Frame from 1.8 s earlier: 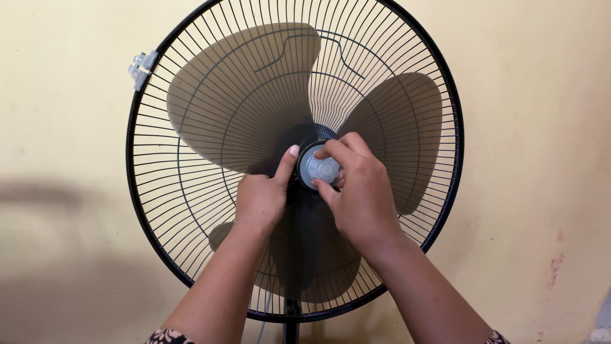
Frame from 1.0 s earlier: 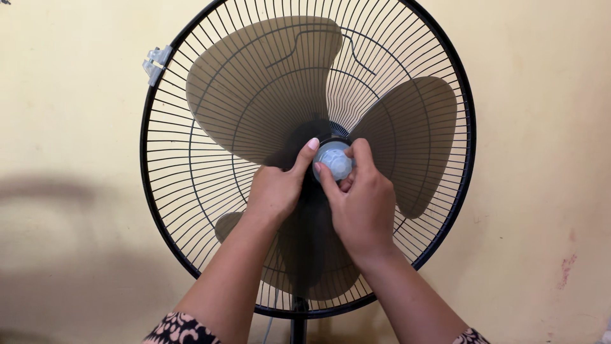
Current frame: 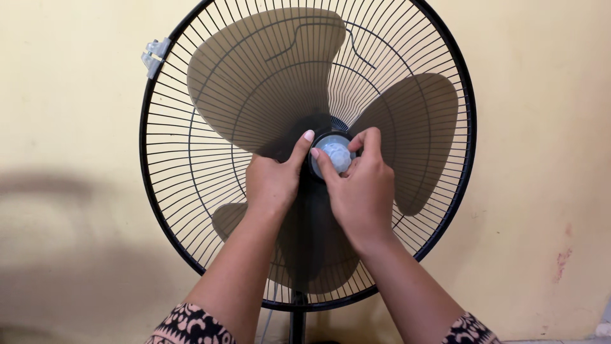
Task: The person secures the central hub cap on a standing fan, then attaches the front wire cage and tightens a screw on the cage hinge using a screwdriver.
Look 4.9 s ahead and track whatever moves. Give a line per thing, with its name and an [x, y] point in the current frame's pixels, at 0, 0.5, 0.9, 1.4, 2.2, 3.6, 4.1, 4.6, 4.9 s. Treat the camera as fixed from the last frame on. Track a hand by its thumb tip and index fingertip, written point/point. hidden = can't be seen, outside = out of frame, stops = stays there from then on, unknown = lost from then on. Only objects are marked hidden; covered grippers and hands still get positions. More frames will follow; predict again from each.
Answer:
left hand: [311, 134]/[290, 144] [308, 134]/[296, 155] [310, 135]/[291, 159] [310, 136]/[291, 158] [316, 136]/[294, 146] [313, 133]/[296, 146] [310, 132]/[286, 150] [314, 133]/[283, 157] [312, 135]/[292, 149]
right hand: [315, 153]/[352, 151] [319, 163]/[342, 151] [322, 172]/[342, 152] [319, 160]/[347, 156] [335, 181]/[325, 149] [321, 152]/[346, 153] [324, 170]/[344, 143] [334, 177]/[338, 151] [336, 179]/[328, 152]

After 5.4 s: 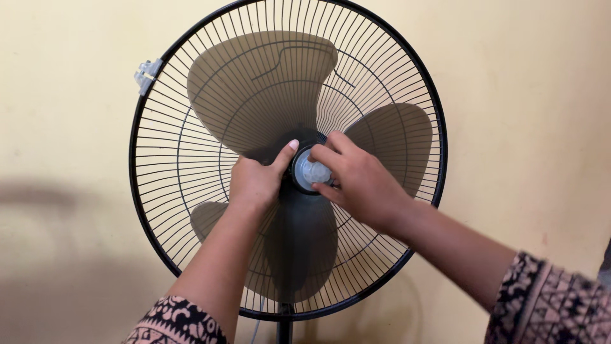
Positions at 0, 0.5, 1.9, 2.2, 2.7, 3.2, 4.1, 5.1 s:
light blue-gray hub cap: [313, 170] [313, 167] [314, 168] [315, 168] [312, 167] [324, 181] stops
left hand: [297, 146]/[271, 166] [293, 146]/[275, 165] [295, 147]/[280, 174] [297, 147]/[277, 172] [291, 149]/[278, 167] [224, 146]/[236, 167] unknown
right hand: [316, 189]/[313, 160] [299, 177]/[327, 161] [308, 181]/[320, 158] [307, 181]/[323, 159] [306, 179]/[322, 162] [268, 159]/[280, 149] outside outside

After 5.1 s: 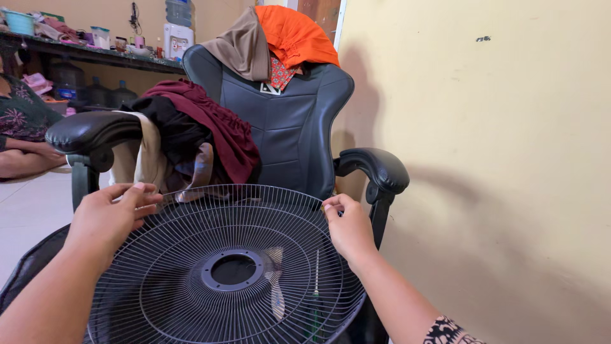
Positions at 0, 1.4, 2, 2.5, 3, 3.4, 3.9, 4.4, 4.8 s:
front wire fan cage: [233, 269] [245, 265] [277, 240] [367, 217] [407, 213] [479, 196] outside outside outside
left hand: [138, 186]/[152, 191] [94, 231]/[98, 214] [135, 184]/[138, 168] [211, 159]/[214, 146] [229, 142]/[233, 129] [254, 140]/[253, 124] [315, 119]/[315, 103] [398, 113]/[394, 88] [428, 73]/[438, 79]
right hand: [328, 205]/[326, 204] [371, 222]/[358, 215] [431, 211]/[414, 200] [566, 197]/[541, 179] outside outside outside unknown

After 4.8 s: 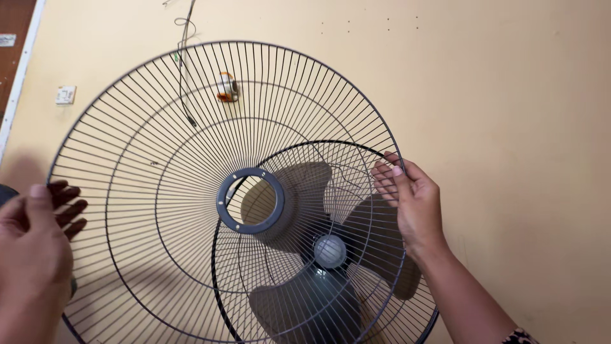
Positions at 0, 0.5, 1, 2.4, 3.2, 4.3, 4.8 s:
front wire fan cage: [250, 201] [230, 255] [232, 267] [260, 279] [264, 289] [247, 332] outside
left hand: [35, 189]/[63, 191] [23, 260]/[67, 254] [20, 266]/[91, 272] [71, 263]/[129, 274] [99, 248]/[146, 269] [103, 269]/[140, 290] [69, 318]/outside
right hand: [396, 166]/[384, 158] [371, 225]/[352, 223] [376, 235]/[357, 234] [393, 248]/[377, 249] [423, 263]/[406, 264] [501, 310]/[463, 305] outside/[546, 278]

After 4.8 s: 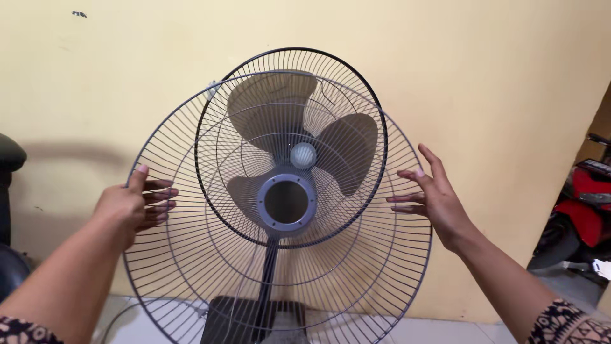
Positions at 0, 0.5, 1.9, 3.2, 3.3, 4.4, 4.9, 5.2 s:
front wire fan cage: [286, 202] [290, 213] [311, 189] [330, 221] [329, 223] [330, 222] [332, 232] [339, 225]
left hand: [142, 165]/[169, 187] [137, 184]/[169, 209] [124, 126]/[170, 128] [165, 117]/[194, 135] [166, 122]/[192, 139] [184, 170]/[193, 176] [187, 167]/[202, 188] [203, 170]/[207, 192]
right hand: [420, 167]/[420, 148] [454, 212]/[431, 195] [559, 120]/[503, 151] [487, 167]/[468, 165] [481, 170]/[465, 168] [441, 218]/[419, 231] [447, 227]/[434, 247] [453, 220]/[443, 241]

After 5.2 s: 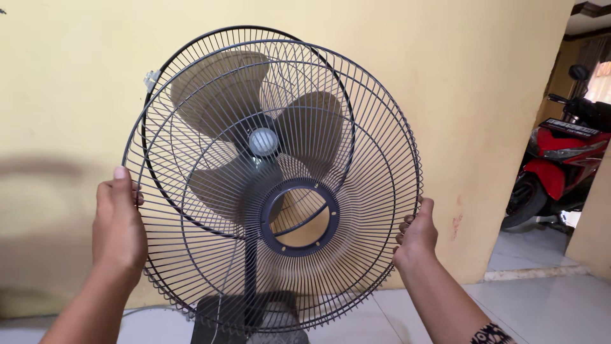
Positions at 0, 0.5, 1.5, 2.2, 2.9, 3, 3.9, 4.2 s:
front wire fan cage: [299, 217] [287, 193] [268, 150] [266, 150] [266, 151] [266, 152] [266, 144] [266, 144]
left hand: [116, 171]/[135, 195] [140, 149]/[133, 160] [140, 110]/[134, 116] [133, 111]/[132, 117] [136, 116]/[132, 125] [139, 117]/[133, 128] [134, 108]/[131, 120] [134, 109]/[128, 120]
right hand: [422, 197]/[414, 220] [403, 183]/[394, 202] [369, 144]/[355, 157] [366, 142]/[352, 152] [364, 143]/[351, 153] [364, 145]/[351, 153] [367, 141]/[349, 138] [368, 140]/[353, 139]

